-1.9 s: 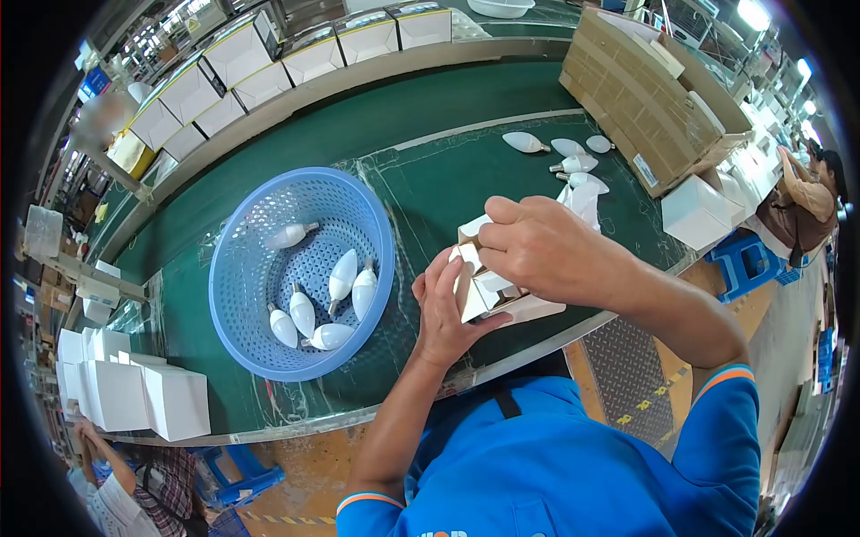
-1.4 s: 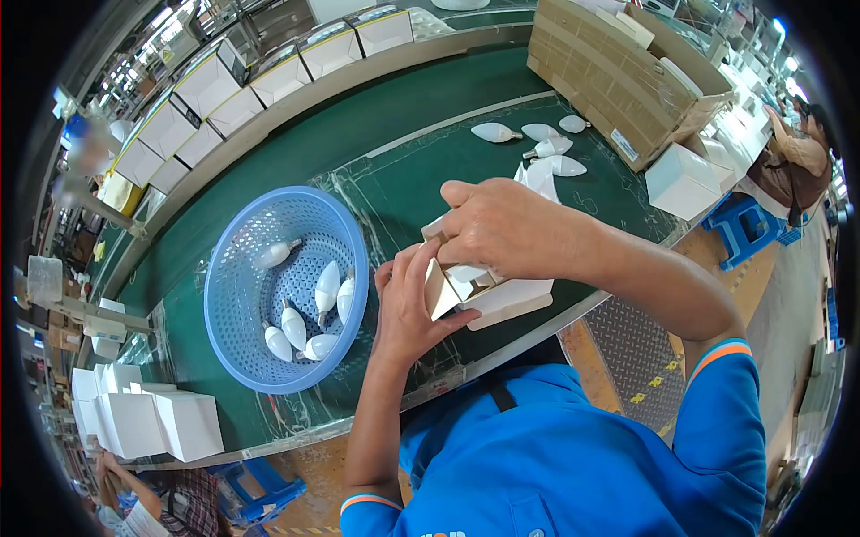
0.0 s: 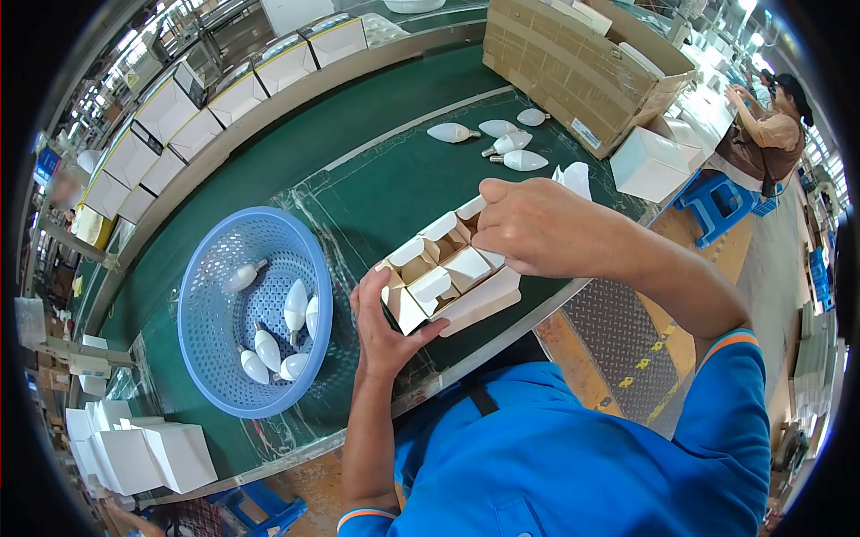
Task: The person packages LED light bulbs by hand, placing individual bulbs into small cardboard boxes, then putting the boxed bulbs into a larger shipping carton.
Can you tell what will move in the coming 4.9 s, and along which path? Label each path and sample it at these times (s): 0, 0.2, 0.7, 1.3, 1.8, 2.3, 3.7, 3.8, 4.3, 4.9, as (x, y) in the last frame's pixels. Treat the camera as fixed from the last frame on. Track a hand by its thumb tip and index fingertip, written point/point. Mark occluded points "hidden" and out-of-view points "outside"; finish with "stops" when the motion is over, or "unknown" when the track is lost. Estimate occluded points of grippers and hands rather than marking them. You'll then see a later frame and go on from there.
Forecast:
white cloth: (572, 180) (569, 182) (567, 171) (608, 235) (608, 214) (602, 213) (593, 227) (588, 241) (580, 222) (573, 225)
right hand: (510, 249)/(502, 243) (504, 250)/(499, 244) (492, 233)/(488, 228) (534, 268)/(497, 247) (531, 265)/(519, 255) (519, 268)/(510, 257) (486, 265)/(493, 262) (502, 283)/(488, 276) (507, 285)/(496, 269) (486, 281)/(456, 262)

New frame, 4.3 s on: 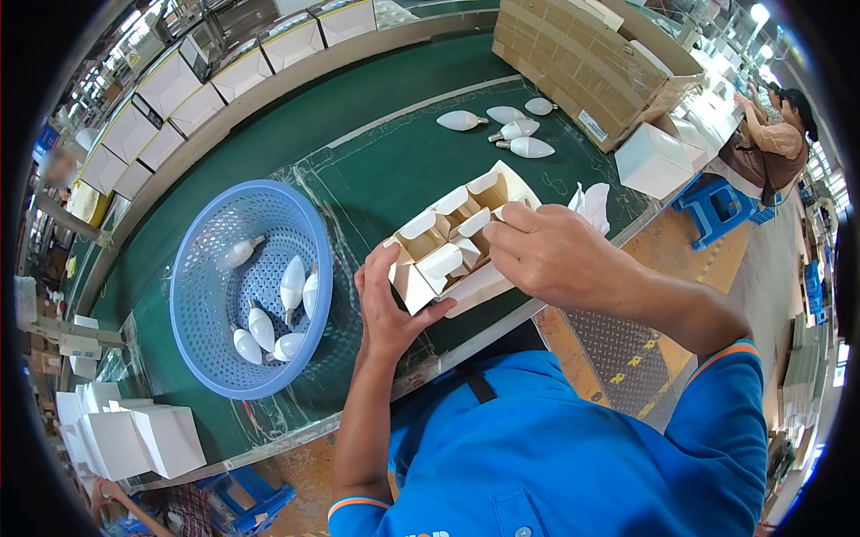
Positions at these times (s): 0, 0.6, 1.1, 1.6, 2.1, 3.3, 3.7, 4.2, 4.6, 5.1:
white cloth: (591, 207) (585, 209) (582, 213) (571, 217) (566, 211) (545, 218) (569, 175) (565, 158) (557, 135) (582, 148)
right hand: (515, 267)/(504, 249) (495, 261)/(465, 240) (498, 273)/(480, 253) (483, 284)/(486, 273) (494, 281)/(489, 264) (469, 303)/(438, 286) (497, 232)/(466, 224) (487, 224)/(483, 216) (492, 205)/(463, 208) (527, 204)/(504, 207)

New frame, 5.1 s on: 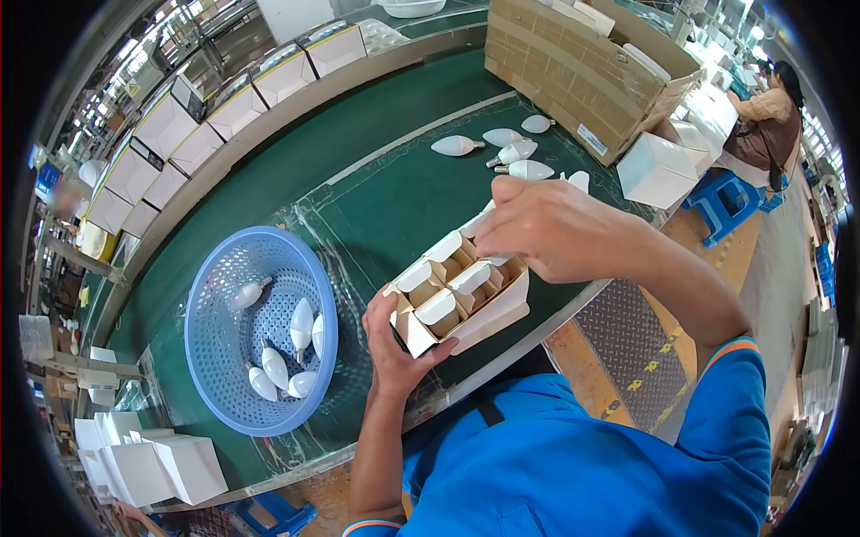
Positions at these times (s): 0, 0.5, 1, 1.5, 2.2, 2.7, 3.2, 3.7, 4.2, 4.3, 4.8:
white cardboard multipack carton: (458, 289) (460, 290) (461, 284) (460, 286) (430, 270) (369, 279) (361, 277) (369, 270) (346, 221) (285, 227) (201, 288)
white cloth: (576, 181) (571, 176) (574, 177) (577, 178) (592, 274) (470, 356) (459, 371) (461, 357) (488, 259) (464, 244) (218, 146)
left hand: (450, 340)/(391, 294) (453, 342)/(394, 298) (450, 341)/(391, 293) (458, 341)/(391, 293) (439, 343)/(346, 305) (402, 347)/(336, 322) (404, 347)/(333, 329) (402, 339)/(357, 312) (328, 394)/(252, 350) (272, 368)/(213, 334) (217, 353)/(209, 330)
right hand: (522, 245)/(498, 251) (500, 248)/(473, 246) (531, 215)/(504, 215) (502, 228)/(461, 221) (540, 268)/(510, 173) (419, 342)/(419, 246) (399, 371)/(408, 251) (403, 337)/(400, 257) (394, 259)/(374, 132) (342, 254)/(307, 109) (233, 290)/(143, 241)

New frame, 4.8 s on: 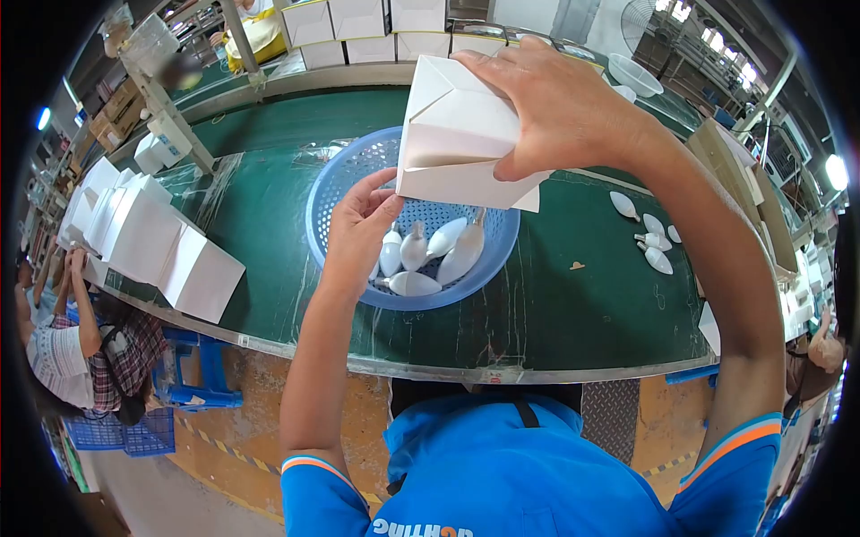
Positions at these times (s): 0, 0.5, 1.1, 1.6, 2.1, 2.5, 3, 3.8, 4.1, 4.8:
white cardboard multipack carton: (464, 137) (449, 132) (470, 158) (580, 206) (582, 205) (559, 200) (542, 196) (537, 164) (533, 153) (502, 103)
white cloth: (623, 94) (616, 137) (603, 187) (620, 282) (628, 278) (605, 274) (598, 272) (633, 249) (644, 220) (640, 121)
left hand: (399, 194)/(398, 173) (380, 200)/(379, 172) (365, 139)/(365, 124) (540, 143)/(505, 93) (517, 222)/(500, 200) (459, 178)/(468, 155) (440, 175)/(465, 168) (438, 176)/(467, 162) (463, 176)/(480, 158) (477, 149)/(490, 143)
right hand: (516, 163)/(467, 61) (506, 156)/(458, 61) (527, 176)/(497, 104) (628, 232)/(586, 203) (633, 231)/(595, 196) (607, 221)/(571, 192) (599, 217)/(562, 196) (606, 161)/(576, 169) (596, 132)/(573, 154) (524, 57)/(542, 95)

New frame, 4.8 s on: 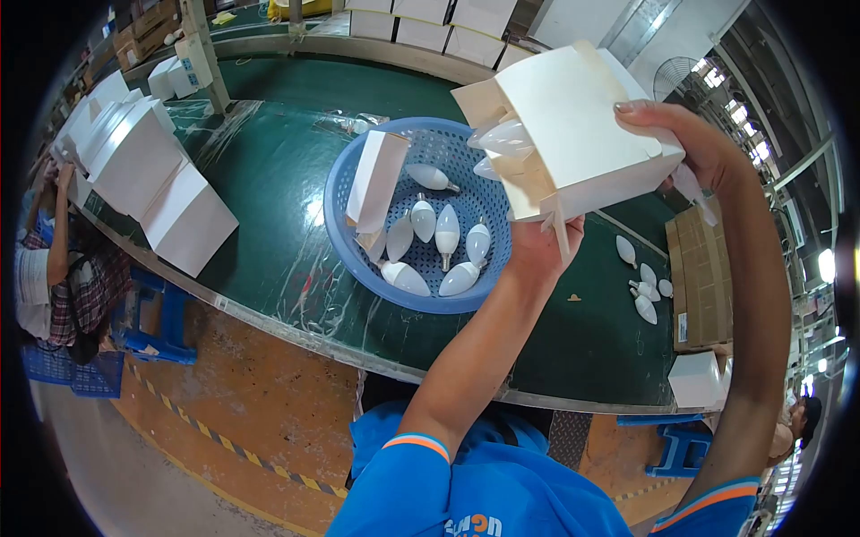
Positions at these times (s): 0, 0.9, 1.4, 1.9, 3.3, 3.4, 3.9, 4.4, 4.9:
white cardboard multipack carton: (571, 132) (575, 137) (607, 262) (626, 287) (632, 299) (616, 295) (574, 329) (588, 345) (588, 345)
small white bulb box: hidden hidden hidden hidden (427, 212) (427, 212) (427, 212) (427, 212) (409, 197)
white cloth: (693, 192) (694, 219) (658, 307) (635, 347) (599, 363) (597, 364) (609, 356) (626, 356) (639, 358)
left hand: (528, 166)/(542, 164) (527, 165)/(545, 152) (575, 219)/(589, 218) (585, 252)/(577, 233) (573, 272)/(584, 277) (580, 272)/(585, 281) (575, 267)/(568, 282) (446, 219)/(432, 183) (360, 184)/(370, 170)
right hand: (620, 103)/(609, 137) (622, 121)/(618, 138) (641, 272)/(607, 251) (661, 302)/(634, 278) (631, 314)/(620, 284) (613, 324)/(599, 301) (619, 323)/(624, 305) (651, 333)/(659, 311) (648, 335)/(664, 313)

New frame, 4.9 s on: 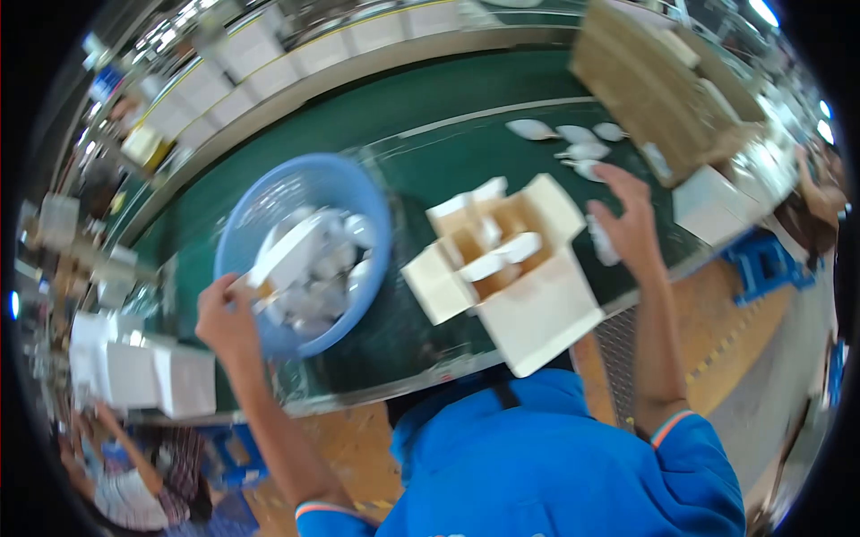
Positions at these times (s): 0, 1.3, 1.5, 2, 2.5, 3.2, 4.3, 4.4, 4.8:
white cardboard multipack carton: (504, 266) (504, 266) (504, 266) (504, 266) (509, 276) (512, 262) (543, 267) stops
small white bulb box: (270, 262) (270, 262) (270, 262) (270, 262) (270, 262) (270, 262) (360, 124) (440, 126) (506, 114)
small white bulb box: (285, 255) (563, 172) (566, 186) (555, 203) (548, 206) (511, 223) hidden hidden hidden
white cloth: (602, 239) (651, 145) (655, 149) (644, 164) (614, 143) (556, 210) (577, 183) (571, 177) (632, 149)
left hand: (230, 289)/(229, 274) (600, 115)/(584, 41) (504, 181)/(505, 136) (487, 196)/(498, 185) (480, 208)/(492, 211) (475, 212)/(488, 201) (316, 158)/(323, 115) (424, 139)/(442, 118) (498, 118)/(536, 105)
right hand: (595, 207)/(597, 171) (611, 134)/(597, 129) (623, 137)/(607, 132) (604, 163)/(607, 161) (584, 162)/(581, 157) (557, 214)/(544, 207) (524, 229)/(505, 132) (528, 229)/(515, 122) (608, 155)/(574, 89)

